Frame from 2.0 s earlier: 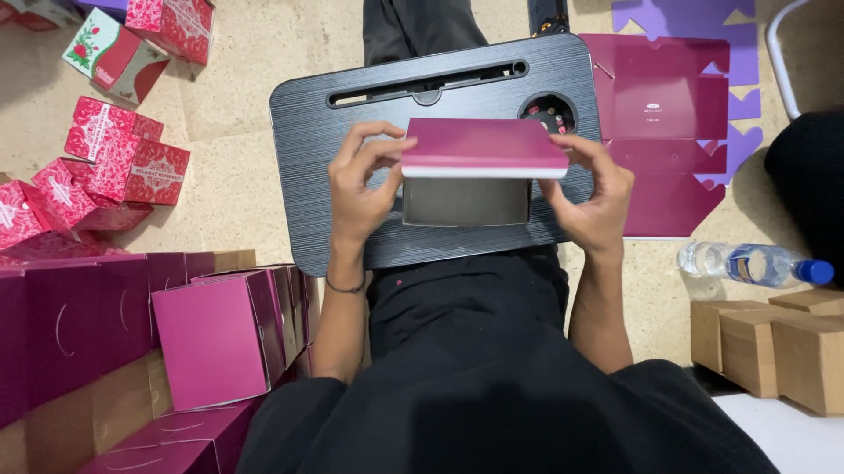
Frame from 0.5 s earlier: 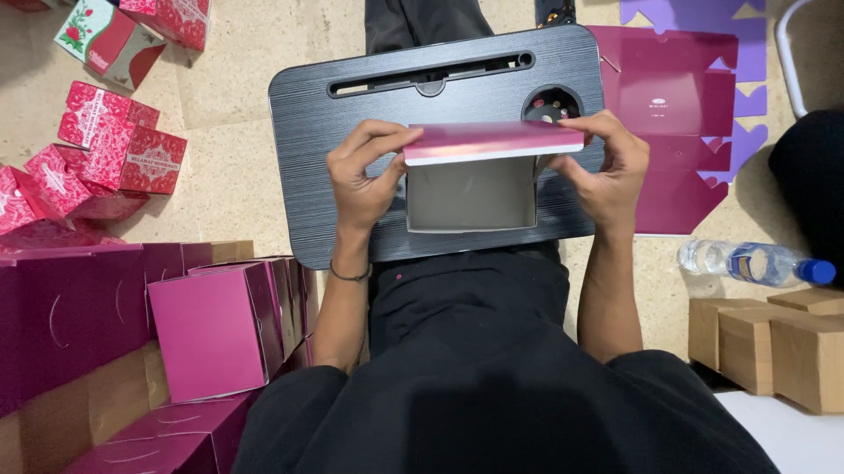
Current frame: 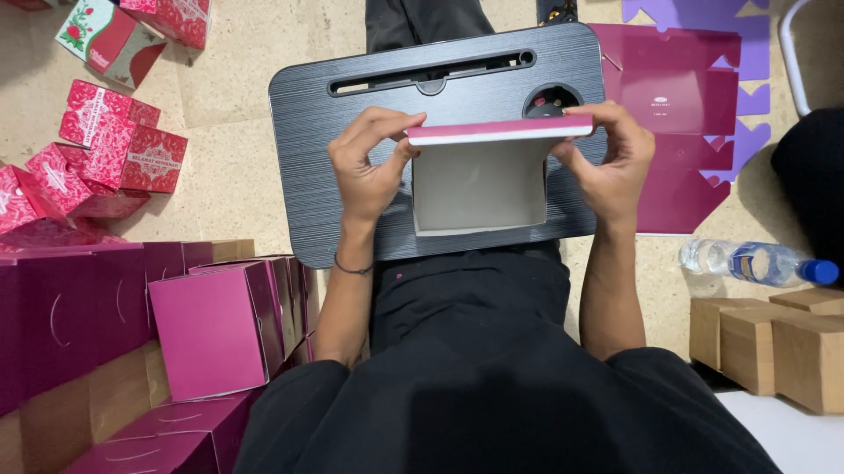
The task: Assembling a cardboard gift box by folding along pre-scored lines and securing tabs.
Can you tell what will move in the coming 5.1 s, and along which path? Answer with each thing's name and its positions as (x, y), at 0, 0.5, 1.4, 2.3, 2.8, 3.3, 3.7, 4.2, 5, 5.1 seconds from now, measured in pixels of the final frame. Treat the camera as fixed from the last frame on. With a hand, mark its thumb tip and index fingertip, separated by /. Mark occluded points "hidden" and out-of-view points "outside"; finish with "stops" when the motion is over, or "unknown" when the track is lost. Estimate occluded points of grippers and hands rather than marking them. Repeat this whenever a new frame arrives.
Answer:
magenta cardboard gift box: (483, 174) (477, 164) (474, 162) (465, 178) (468, 179) (465, 180) (460, 193) (467, 236) stops
left hand: (419, 136)/(421, 115) (414, 229)/(428, 196) (425, 213)/(427, 214) (415, 191)/(423, 149) (439, 244)/(432, 182) (422, 218)/(395, 152) (426, 227)/(372, 140) (428, 230)/(430, 222) (417, 256)/(427, 209) (396, 246)/(422, 204)
right hand: (545, 140)/(568, 110) (548, 212)/(544, 171) (540, 201)/(537, 196) (490, 260)/(512, 146) (491, 237)/(503, 160) (488, 235)/(509, 149) (535, 219)/(509, 162) (481, 229)/(496, 208) (500, 225)/(497, 206) (502, 227)/(497, 194)

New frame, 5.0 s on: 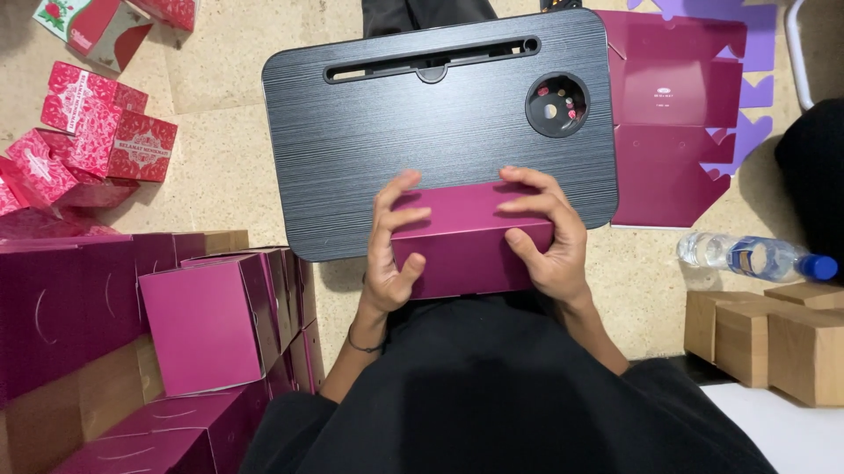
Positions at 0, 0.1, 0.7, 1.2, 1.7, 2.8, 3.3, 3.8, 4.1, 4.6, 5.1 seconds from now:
magenta cardboard gift box: (470, 240) (468, 238) (408, 202) (418, 174) (186, 346) (203, 328) stops
flat magenta and white box blank: (665, 120) (665, 120) (665, 120) (665, 120) (665, 120) (665, 120) (665, 120) (723, 124) (699, 111) (702, 109) outside
left hand: (421, 259)/(430, 211) (398, 249)/(425, 205) (307, 198)/(331, 186) (264, 217)/(286, 172) (399, 184)/(408, 172) (425, 394)/(436, 409) unknown
right hand: (505, 227)/(502, 207) (507, 229)/(502, 195) (491, 231)/(486, 178) (506, 180)/(503, 144) (224, 286)/(220, 260) (648, 149)/(652, 145) (634, 151)/(643, 125) (635, 167)/(630, 167) (617, 158)/(615, 165) (631, 135)/(633, 145) (835, 190)/(800, 205)

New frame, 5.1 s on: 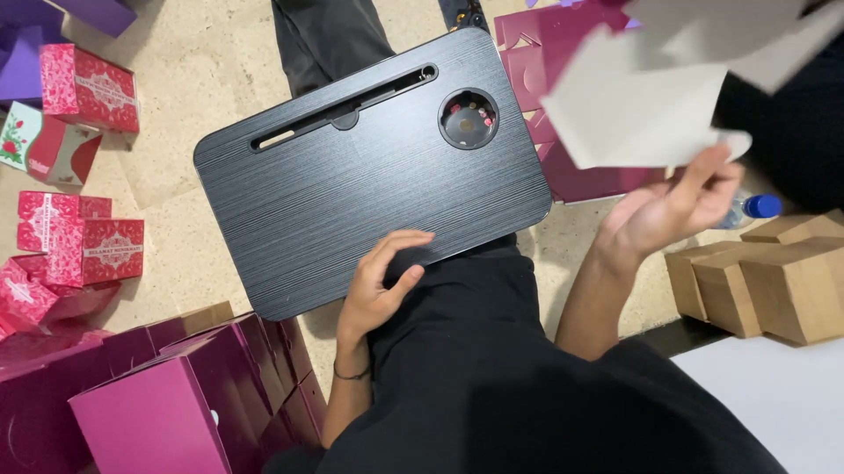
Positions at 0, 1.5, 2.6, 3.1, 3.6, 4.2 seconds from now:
flat magenta and white box blank: (686, 72) (381, 183) (446, 149) (458, 147) stops
left hand: (422, 263)/(430, 241) (277, 249)/(262, 224) (362, 248)/(338, 210) (368, 245)/(339, 210) (367, 243)/(338, 209) (372, 239)/(340, 210)
right hand: (719, 153)/(698, 172) (428, 208)/(429, 164) (377, 220)/(366, 190) (319, 189)/(336, 175) (315, 182)/(334, 170) (316, 180)/(338, 167)

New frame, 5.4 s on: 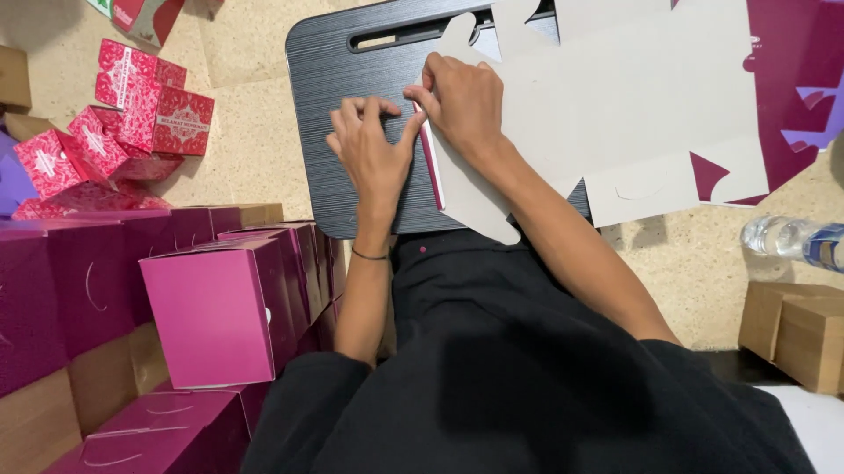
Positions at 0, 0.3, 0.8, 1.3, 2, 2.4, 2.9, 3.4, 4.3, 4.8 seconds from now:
flat magenta and white box blank: (596, 108) (596, 110) (596, 114) (597, 112) (570, 101) (449, 118) (455, 117) (447, 116) (434, 123) (434, 121)
left hand: (422, 113)/(395, 117) (424, 144)/(405, 161) (432, 181)/(414, 200) (446, 206)/(422, 223) (400, 164)/(398, 150) (302, 153)/(296, 142) (378, 181)/(364, 158) (482, 192)/(474, 142) (488, 199)/(486, 150) (488, 197)/(486, 149)
right hand: (400, 89)/(432, 88) (400, 88)/(431, 86) (399, 89)/(432, 88) (397, 88)/(431, 87) (475, 95)/(473, 95) (615, 137)/(618, 132) (584, 147)/(602, 138) (573, 155)/(592, 129) (515, 144)/(509, 127) (518, 87)/(524, 85)

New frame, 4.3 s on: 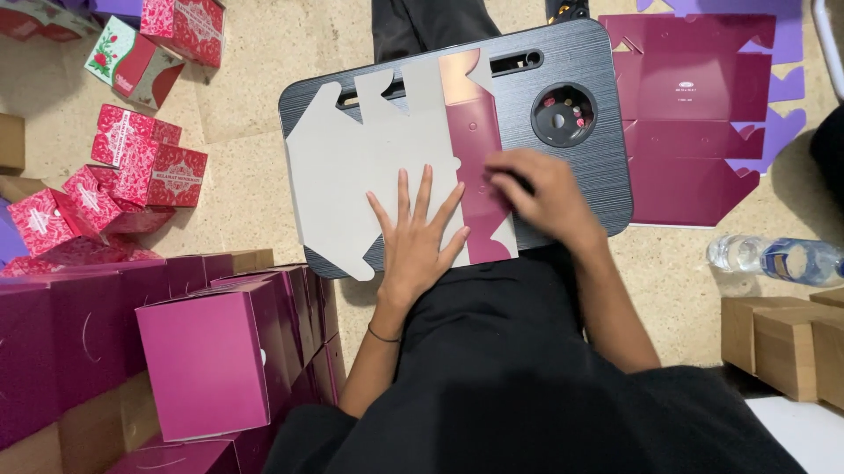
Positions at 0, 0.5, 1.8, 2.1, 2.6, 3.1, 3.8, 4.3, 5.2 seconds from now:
flat magenta and white box blank: (415, 163) (415, 162) (413, 166) (408, 169) (433, 172) (429, 169) stops
left hand: (470, 229)/(464, 185) (470, 227)/(464, 184) (387, 217)/(355, 187) (318, 224)/(291, 208) (429, 231)/(416, 164) (456, 218)/(429, 169) (398, 178)/(375, 137) (409, 182)/(376, 138) (440, 281)/(388, 237)
right hand: (490, 178)/(483, 164) (489, 129)/(494, 127) (499, 206)/(495, 116) (497, 209)/(481, 144) (488, 208)/(474, 147) (454, 184)/(475, 146) (442, 182)/(454, 185) (440, 186)/(431, 152) (432, 193)/(428, 149)

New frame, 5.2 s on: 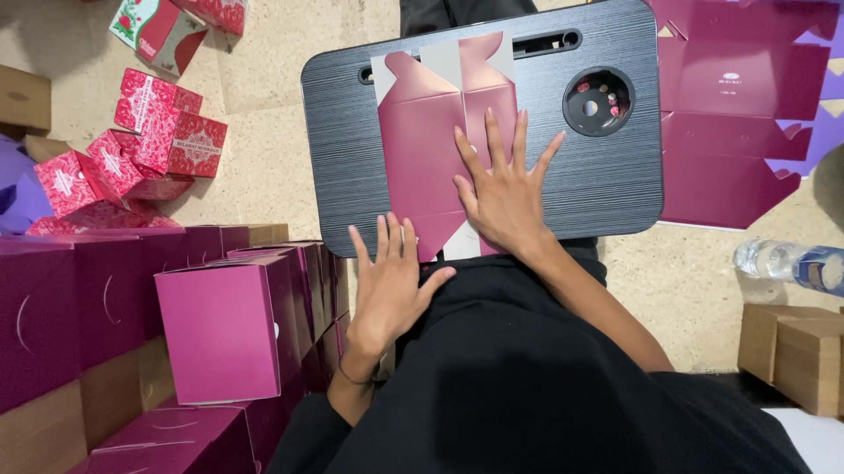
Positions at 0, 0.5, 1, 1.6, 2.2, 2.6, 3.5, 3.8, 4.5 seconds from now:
flat magenta and white box blank: (451, 147) (453, 151) (420, 149) (492, 150) stops
left hand: (458, 268)/(407, 220) (462, 244)/(406, 174) (321, 227)/(327, 189) (476, 200)/(459, 161) (459, 180)/(456, 141) (437, 162)/(441, 125) (426, 137)/(424, 103) (425, 169)/(424, 96) (428, 212)/(420, 97)
right hand: (454, 177)/(454, 131) (488, 166)/(489, 121) (476, 184)/(480, 139) (487, 191)/(488, 158) (593, 155)/(615, 110) (453, 198)/(458, 150) stops

